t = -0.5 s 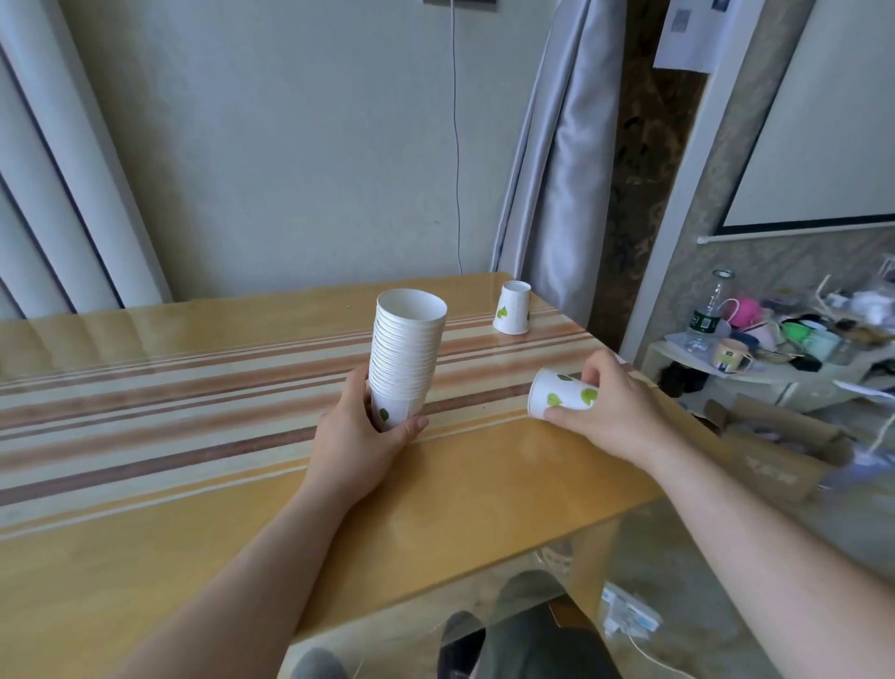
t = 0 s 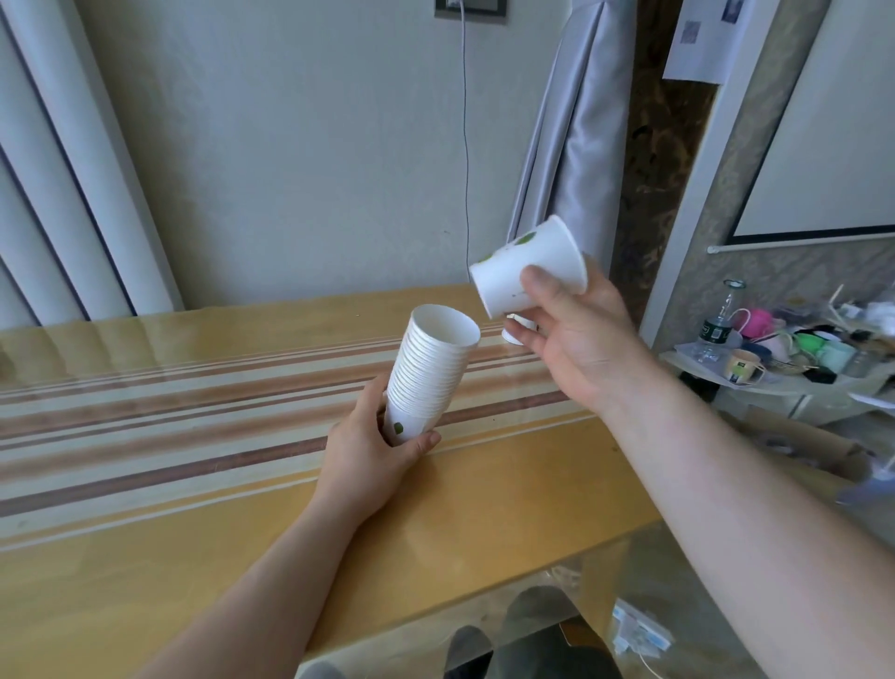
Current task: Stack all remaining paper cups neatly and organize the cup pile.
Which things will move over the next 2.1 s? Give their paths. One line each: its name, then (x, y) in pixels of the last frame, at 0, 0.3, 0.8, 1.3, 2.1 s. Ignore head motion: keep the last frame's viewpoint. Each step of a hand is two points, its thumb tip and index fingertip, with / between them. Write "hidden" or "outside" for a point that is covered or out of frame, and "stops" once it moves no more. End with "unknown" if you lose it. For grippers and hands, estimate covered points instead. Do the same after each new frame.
white paper cup with green leaf print: (527, 267) (493, 311) hidden hidden hidden
white paper cup with green leaf print: (519, 328) (518, 320) (518, 313) (525, 322) (500, 266)
left hand: (434, 435)/(403, 383) (428, 436)/(405, 375) (427, 432)/(409, 371) (431, 432)/(421, 377) (428, 432)/(407, 380)
right hand: (515, 281)/(529, 250) (464, 340)/(491, 287) (515, 332)/(527, 292) (521, 327)/(521, 305) (488, 253)/(507, 225)

